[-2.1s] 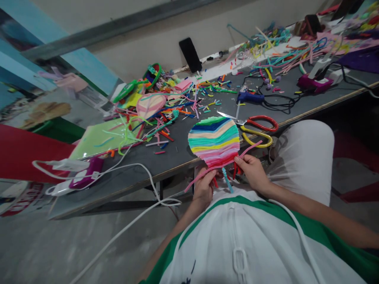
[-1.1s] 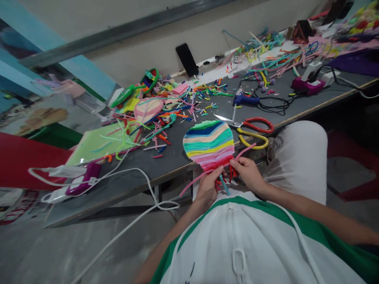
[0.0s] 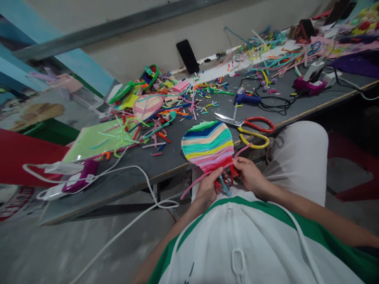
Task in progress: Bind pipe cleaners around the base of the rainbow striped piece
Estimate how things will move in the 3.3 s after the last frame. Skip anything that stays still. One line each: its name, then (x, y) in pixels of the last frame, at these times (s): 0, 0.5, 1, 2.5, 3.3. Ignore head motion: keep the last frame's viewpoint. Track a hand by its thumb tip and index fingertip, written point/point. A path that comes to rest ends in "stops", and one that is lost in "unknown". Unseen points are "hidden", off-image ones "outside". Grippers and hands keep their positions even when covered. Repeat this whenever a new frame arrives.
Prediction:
rainbow striped pipe cleaner piece: (208, 146) (207, 146) (199, 149) (190, 154) (190, 155)
pink pipe cleaner: (216, 169) (218, 168) (211, 169) (192, 183) (189, 185)
left hand: (222, 167)/(224, 172) (222, 167)/(224, 171) (215, 168)/(219, 170) (203, 174)/(211, 178) (203, 174)/(210, 172)
right hand: (232, 161)/(234, 165) (235, 159)/(235, 161) (231, 163)/(226, 161) (216, 167)/(217, 165) (213, 167)/(219, 157)

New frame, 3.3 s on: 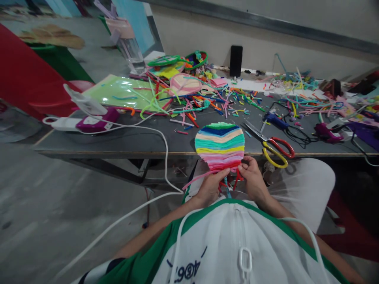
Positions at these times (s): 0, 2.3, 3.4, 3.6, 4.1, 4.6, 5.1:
rainbow striped pipe cleaner piece: (220, 147) (229, 145) (234, 145) (234, 144) (232, 144) (231, 144) (228, 144)
pink pipe cleaner: (210, 173) (214, 167) (198, 160) (198, 160) (198, 163) (191, 166) (183, 166)
right hand: (238, 166)/(244, 159) (241, 168)/(242, 172) (241, 168)/(239, 176) (242, 168)/(239, 175) (239, 168)/(238, 174) (240, 169)/(236, 171) (237, 170)/(236, 174)

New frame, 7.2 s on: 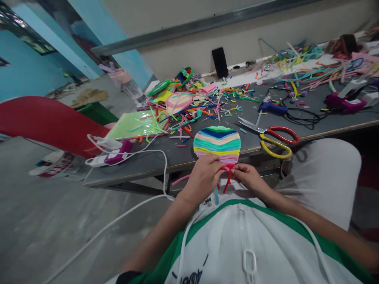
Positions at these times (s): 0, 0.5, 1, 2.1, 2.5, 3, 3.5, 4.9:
pink pipe cleaner: (181, 179) (184, 177) (184, 178) (203, 173) stops
left hand: (224, 170)/(227, 166) (225, 167)/(225, 167) (224, 167)/(224, 168) (204, 175)/(205, 172) (209, 173)/(208, 172) (210, 172)/(210, 174) (211, 172)/(210, 173) (215, 177)/(214, 174)

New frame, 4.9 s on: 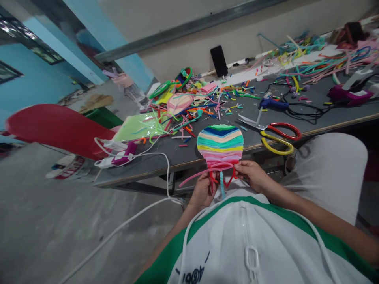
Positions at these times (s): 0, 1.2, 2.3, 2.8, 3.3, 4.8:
rainbow striped pipe cleaner piece: (220, 147) (220, 148) (221, 138) (222, 133) (217, 162) (226, 179)
pink pipe cleaner: (205, 170) (205, 171) hidden (209, 170) (221, 181) (252, 177)
left hand: (217, 175)/(215, 172) (218, 181)/(218, 178) (245, 158)/(243, 160) (245, 154)/(249, 146) (221, 154)/(227, 141) (243, 159)/(245, 161)
right hand: (235, 167)/(235, 171) (235, 165)/(237, 172) (241, 165)/(240, 166) (243, 161)/(244, 165) (234, 159)/(238, 163) (246, 158)/(253, 157)

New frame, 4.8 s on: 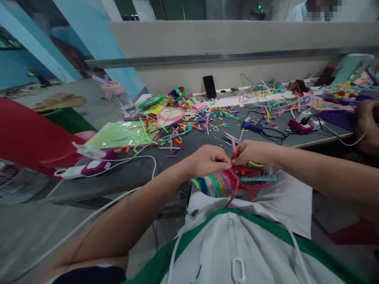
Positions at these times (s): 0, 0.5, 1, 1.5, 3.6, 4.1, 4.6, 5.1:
rainbow striped pipe cleaner piece: (216, 184) (227, 178) (230, 179) (222, 181) (227, 177) (228, 182) (229, 183) (219, 177)
pink pipe cleaner: (236, 181) (245, 180) (247, 181) (244, 183) (258, 185) (261, 194) (263, 194) (250, 173)
left hand: (230, 167)/(231, 169) (234, 165)/(235, 167) (234, 167)/(237, 165) (229, 159)/(229, 160) (229, 156)/(226, 155) (232, 161)/(229, 160) (235, 161)/(231, 161) (223, 154)/(221, 154)
right hand: (232, 166)/(237, 166) (239, 165)/(239, 165) (240, 165)/(238, 167) (235, 152)/(235, 155) unknown

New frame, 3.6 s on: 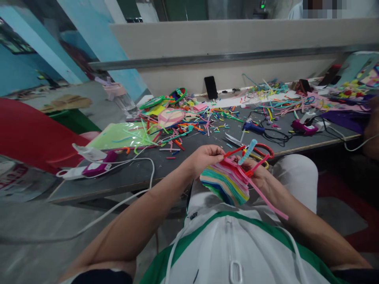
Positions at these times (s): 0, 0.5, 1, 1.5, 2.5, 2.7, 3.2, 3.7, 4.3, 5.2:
rainbow striped pipe cleaner piece: (226, 181) (226, 186) (227, 187) (217, 180) (217, 178) (218, 178) (218, 178) (213, 183) (213, 187) (218, 174)
pink pipe cleaner: (258, 190) (261, 199) (263, 200) (250, 177) (264, 175) (266, 175) (230, 159) (240, 169) (246, 195) (250, 190)
left hand: (227, 159)/(225, 158) (231, 164)/(228, 163) (234, 165)/(231, 164) (222, 156)/(220, 157) (219, 157)/(221, 159) (219, 155)/(220, 157) (215, 155)/(215, 156) (215, 159)/(213, 159) (229, 166)/(229, 165) (218, 156)/(219, 154)

